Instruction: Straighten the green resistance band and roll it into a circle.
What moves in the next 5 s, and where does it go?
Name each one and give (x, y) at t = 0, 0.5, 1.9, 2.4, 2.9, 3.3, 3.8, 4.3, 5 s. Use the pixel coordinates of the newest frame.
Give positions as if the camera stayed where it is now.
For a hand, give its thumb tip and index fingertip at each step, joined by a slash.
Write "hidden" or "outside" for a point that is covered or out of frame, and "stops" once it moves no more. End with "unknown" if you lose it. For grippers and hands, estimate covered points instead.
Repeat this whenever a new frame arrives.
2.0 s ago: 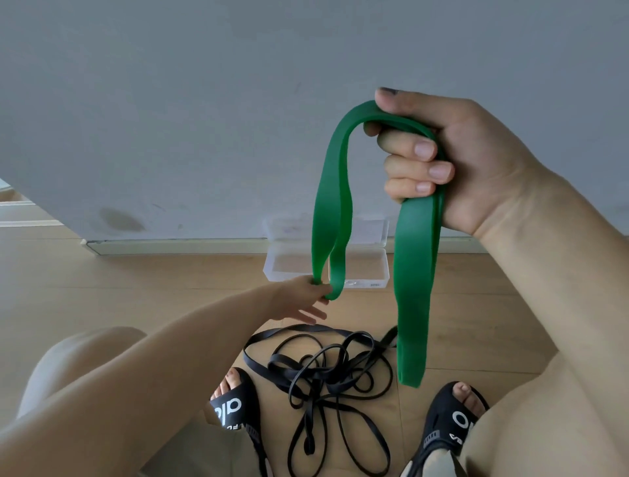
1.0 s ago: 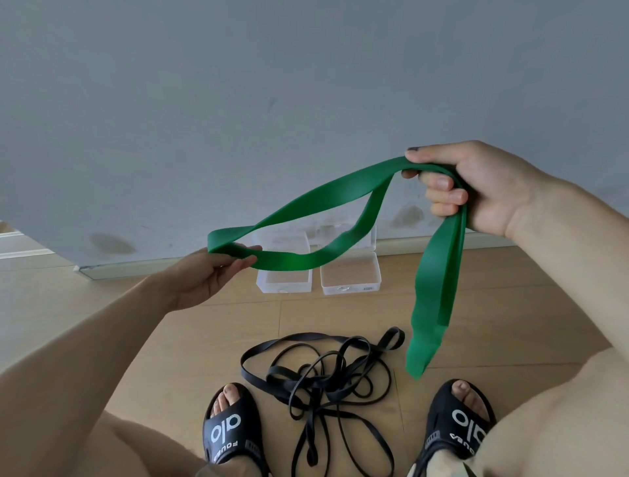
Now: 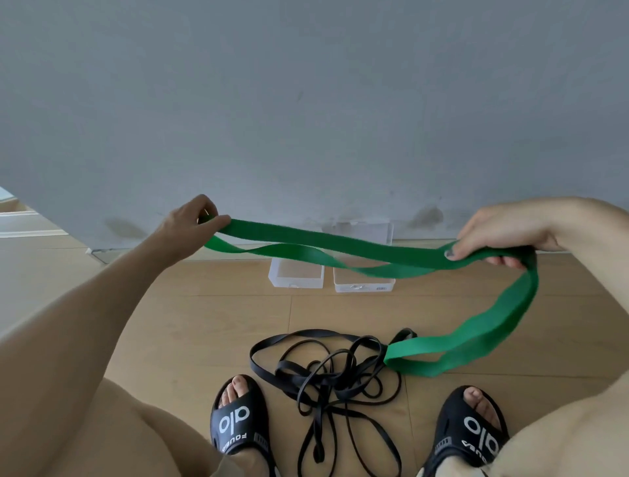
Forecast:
green resistance band: (413, 259) (375, 276) (363, 252) (338, 199) (324, 198) (330, 198) (327, 201) (324, 192) (329, 192)
left hand: (226, 216)/(216, 222) (257, 187)/(242, 176) (339, 165)/(328, 150) (356, 199)/(343, 201) (333, 212)/(313, 200) (350, 211)/(325, 192) (347, 208)/(328, 194) (343, 206)/(321, 193) (336, 201)/(325, 188)
right hand: (448, 258)/(475, 257) (434, 289)/(440, 271) (335, 203)/(330, 189) (313, 230)/(317, 240) (351, 176)/(332, 182) (339, 181)/(349, 178) (331, 188)/(342, 188) (329, 180)/(339, 180) (337, 183)/(351, 190)

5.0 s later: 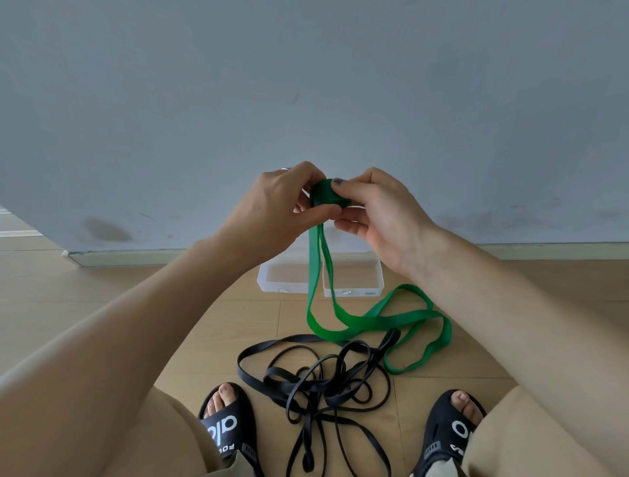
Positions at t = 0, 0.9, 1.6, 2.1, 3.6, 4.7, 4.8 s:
left hand: (333, 206)/(322, 192) (344, 209)/(335, 193) (343, 206)/(330, 184) (338, 200)/(323, 196) (333, 199)/(324, 178) (336, 203)/(329, 181) (339, 204)/(330, 181)
right hand: (335, 188)/(349, 195) (327, 207)/(328, 207) (333, 207)/(328, 205) (329, 199)/(337, 192) (332, 179)/(324, 184) (326, 192)/(313, 202) (324, 189)/(312, 198)

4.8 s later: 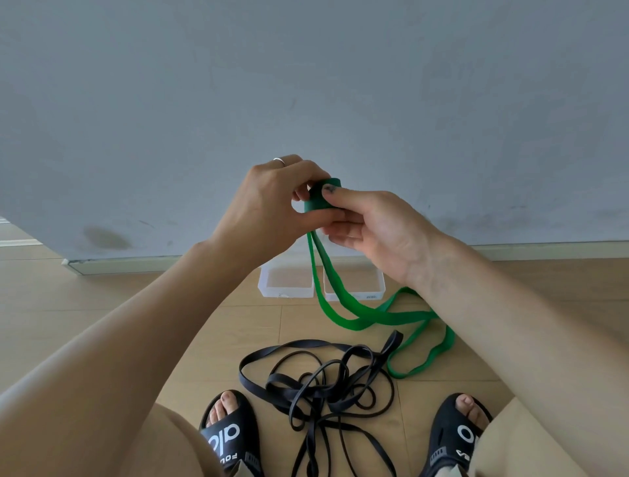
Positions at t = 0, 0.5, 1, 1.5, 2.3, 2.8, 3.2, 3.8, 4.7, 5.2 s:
green resistance band: (318, 199) (320, 209) (315, 179) (317, 225) (313, 237) (319, 226) (316, 222) (333, 259) (332, 241) (329, 262)
left hand: (338, 210)/(329, 188) (345, 220)/(331, 200) (329, 185)/(318, 185) (314, 222)/(305, 213) (304, 213)/(309, 257) (313, 220)/(305, 238) (315, 212)/(307, 223) (332, 265)/(314, 250) (327, 242)/(322, 231) (332, 246)/(330, 236)
right hand: (323, 196)/(312, 205) (323, 204)/(324, 215) (350, 165)/(304, 194) (311, 196)/(305, 232) (298, 252)/(307, 233) (324, 250)/(330, 226) (314, 204)/(297, 226) (300, 247)/(310, 244) (313, 224)/(317, 237) (302, 231)/(309, 250)

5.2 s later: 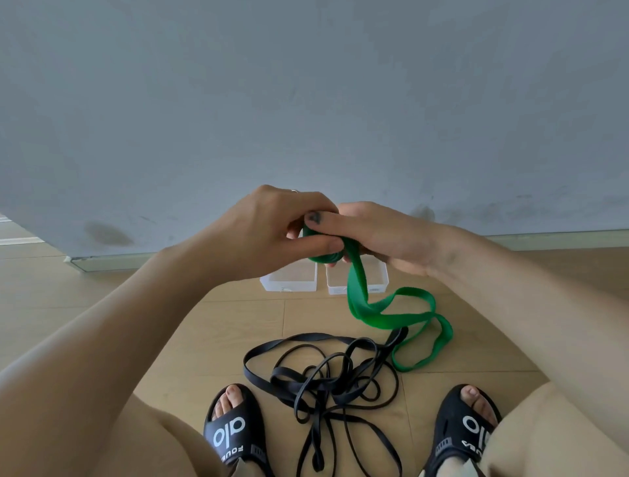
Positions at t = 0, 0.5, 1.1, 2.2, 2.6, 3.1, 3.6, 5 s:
green resistance band: (332, 254) (333, 252) (334, 255) (328, 242) (322, 245) (327, 231) (334, 240) (317, 237)
left hand: (336, 237)/(333, 228) (335, 259)/(328, 231) (338, 262)/(329, 241) (333, 245)/(326, 226) (331, 253)/(325, 235) (319, 221)/(320, 208) (337, 231)/(329, 215) (326, 232)/(321, 222)
right hand: (304, 223)/(311, 242) (300, 238)/(314, 241) (300, 240)/(313, 249) (309, 223)/(309, 251) (311, 230)/(318, 248) (323, 207)/(321, 236) (324, 223)/(323, 240) (323, 226)/(322, 225)

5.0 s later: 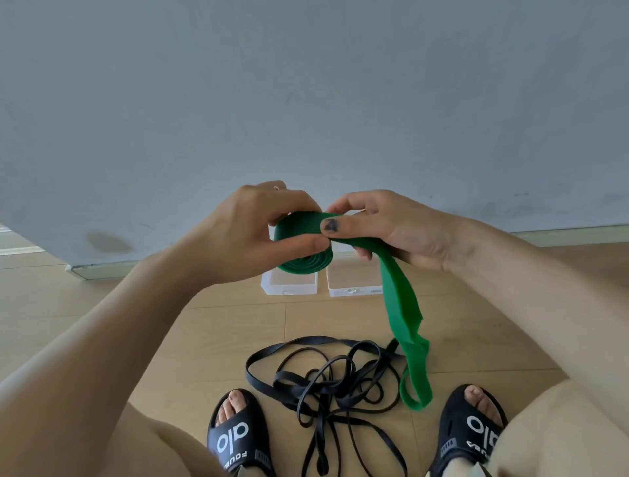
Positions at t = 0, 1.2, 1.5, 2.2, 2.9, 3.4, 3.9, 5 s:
green resistance band: (314, 241) (327, 253) (326, 267) (314, 249) (320, 258) (324, 261) (319, 264) (308, 263)
left hand: (323, 236)/(318, 225) (336, 251)/(329, 235) (343, 260)/(331, 242) (325, 236)/(323, 228) (333, 263)/(325, 243) (341, 261)/(327, 243) (338, 254)/(325, 241) (327, 240)/(312, 242)
right hand: (320, 230)/(320, 228) (310, 231)/(302, 263) (301, 241)/(311, 270) (321, 238)/(316, 255) (303, 239)/(314, 265) (303, 246)/(322, 265) (307, 236)/(302, 265) (320, 234)/(311, 265)

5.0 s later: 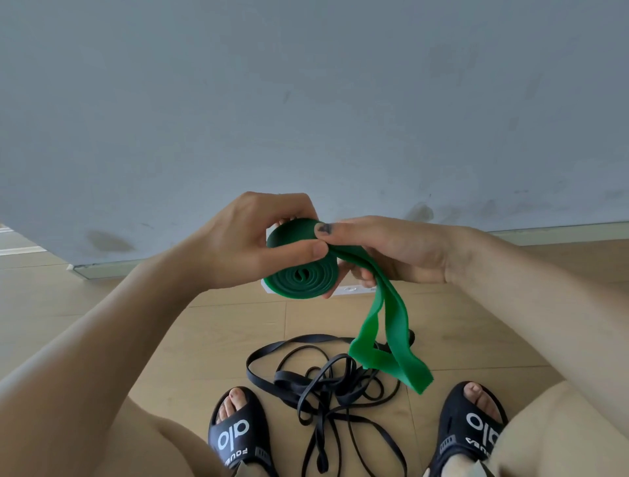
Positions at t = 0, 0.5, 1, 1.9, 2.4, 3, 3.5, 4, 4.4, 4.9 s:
green resistance band: (305, 261) (315, 279) (297, 253) (223, 212) (228, 213) (290, 241) (284, 231) (287, 222) (299, 262) (299, 255)
left hand: (323, 237)/(308, 240) (341, 260)/(317, 254) (318, 224)/(303, 228) (207, 170)/(203, 200) (212, 173)/(209, 201) (308, 220)/(288, 216) (298, 201)/(286, 205) (288, 173)/(290, 192) (323, 234)/(312, 241) (317, 240)/(309, 233)
right hand: (316, 232)/(308, 263) (309, 243)/(303, 274) (320, 218)/(304, 251) (353, 307)/(346, 306) (389, 256)/(389, 260) (328, 218)/(315, 202) (316, 195)/(316, 245) (321, 190)/(284, 222) (303, 212)/(310, 267) (306, 217)/(293, 255)

